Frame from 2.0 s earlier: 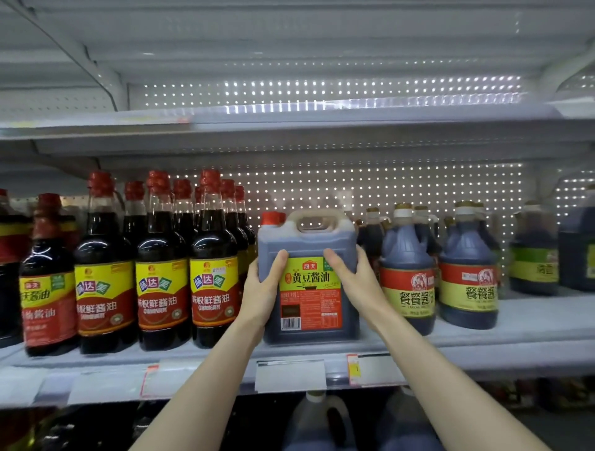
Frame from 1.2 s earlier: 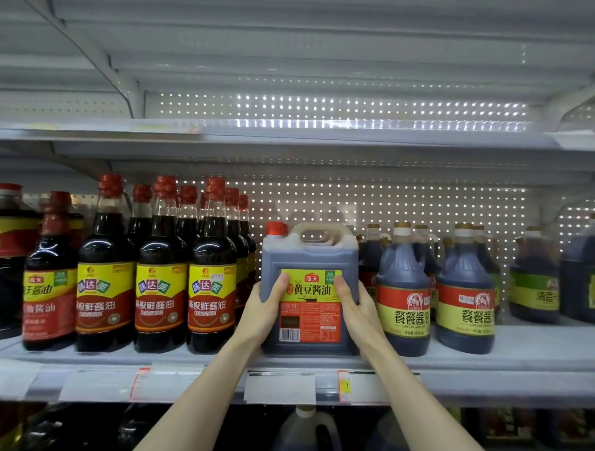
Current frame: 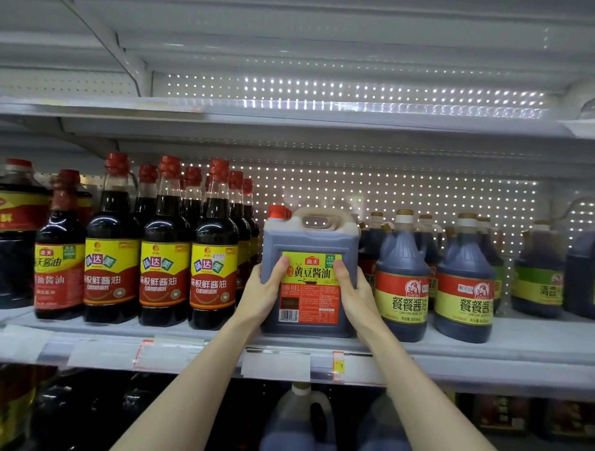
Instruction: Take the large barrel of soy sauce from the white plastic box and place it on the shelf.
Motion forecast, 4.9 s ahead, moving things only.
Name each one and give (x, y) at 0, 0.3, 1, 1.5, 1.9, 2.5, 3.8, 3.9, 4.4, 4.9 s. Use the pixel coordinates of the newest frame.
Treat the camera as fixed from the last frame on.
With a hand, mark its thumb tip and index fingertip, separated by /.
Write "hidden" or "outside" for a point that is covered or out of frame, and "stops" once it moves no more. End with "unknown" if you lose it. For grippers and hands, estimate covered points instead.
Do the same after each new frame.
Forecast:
left hand: (291, 258)/(284, 260) (291, 255)/(281, 260) (280, 333)/(267, 313) outside outside unknown
right hand: (334, 261)/(332, 256) (332, 262)/(332, 255) (336, 327)/(350, 314) outside outside outside outside outside outside outside

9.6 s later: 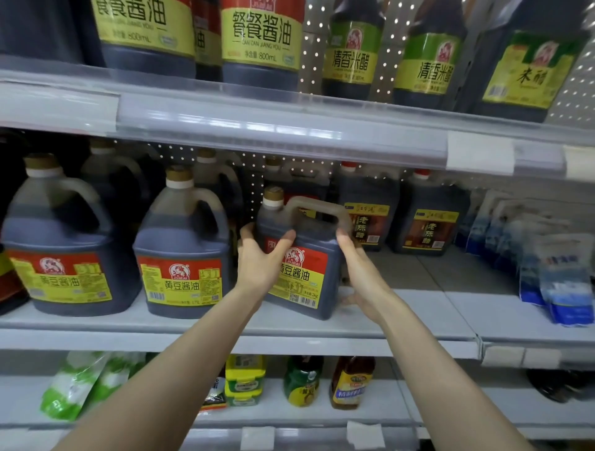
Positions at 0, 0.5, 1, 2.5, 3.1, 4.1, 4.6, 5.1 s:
gold-capped rectangular soy sauce jug: (300, 259) (301, 248) (297, 235) (297, 226) (296, 225) (299, 219) stops
left hand: (295, 229)/(259, 222) (284, 230)/(264, 226) (279, 221)/(266, 218) (277, 248)/(253, 235) (277, 248)/(254, 234) (283, 263)/(266, 245) (208, 362)/(196, 325) outside
right hand: (336, 231)/(337, 240) (336, 228)/(335, 234) (330, 211)/(332, 221) (315, 245)/(325, 236) (316, 245)/(327, 235) (314, 258)/(325, 241) (267, 336)/(278, 309) outside

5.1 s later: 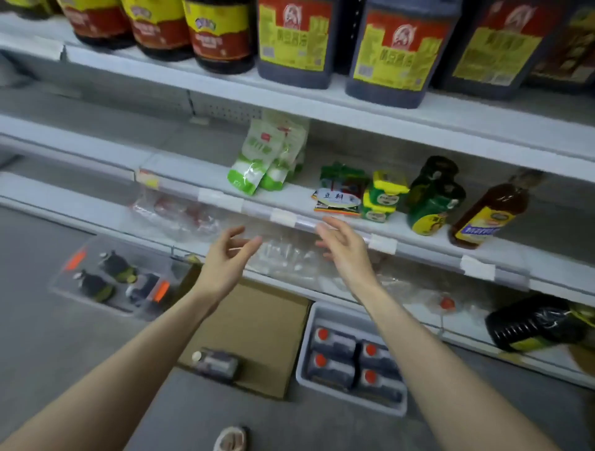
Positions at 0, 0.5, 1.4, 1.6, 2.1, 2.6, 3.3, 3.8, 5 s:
gold-capped rectangular soy sauce jug: (217, 364) (217, 364) (219, 348) (222, 341) (226, 334) (231, 282) (490, 67) outside (594, 13)
left hand: (258, 237)/(248, 225) (184, 327)/(183, 325) (214, 336)/(214, 332) (220, 323)/(220, 324) (223, 309)/(222, 312) (228, 245)/(230, 249) outside outside (529, 6)/(512, 4)
right hand: (317, 225)/(318, 215) (222, 319)/(228, 315) (224, 346)/(231, 340) (235, 330)/(240, 329) (242, 315)/(245, 316) (252, 251)/(258, 257) outside/(575, 6) outside outside

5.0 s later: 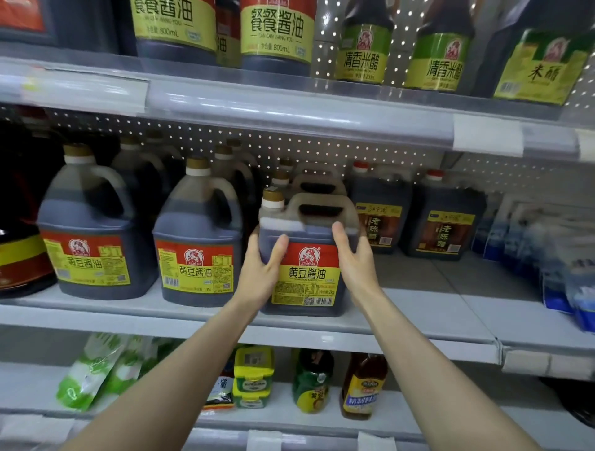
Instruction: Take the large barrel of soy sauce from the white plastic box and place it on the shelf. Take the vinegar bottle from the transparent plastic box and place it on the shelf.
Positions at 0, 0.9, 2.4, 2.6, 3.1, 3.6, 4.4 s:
gold-capped rectangular soy sauce jug: (307, 259) (304, 270) (302, 256) (300, 257) hidden hidden hidden
left hand: (283, 234)/(278, 228) (280, 263)/(275, 253) (284, 267)/(276, 255) (287, 270)/(267, 255) (230, 171)/(210, 151) unknown
right hand: (334, 223)/(340, 221) (326, 265)/(329, 255) (328, 264)/(328, 258) (327, 268)/(335, 257) (300, 154)/(325, 140) unknown

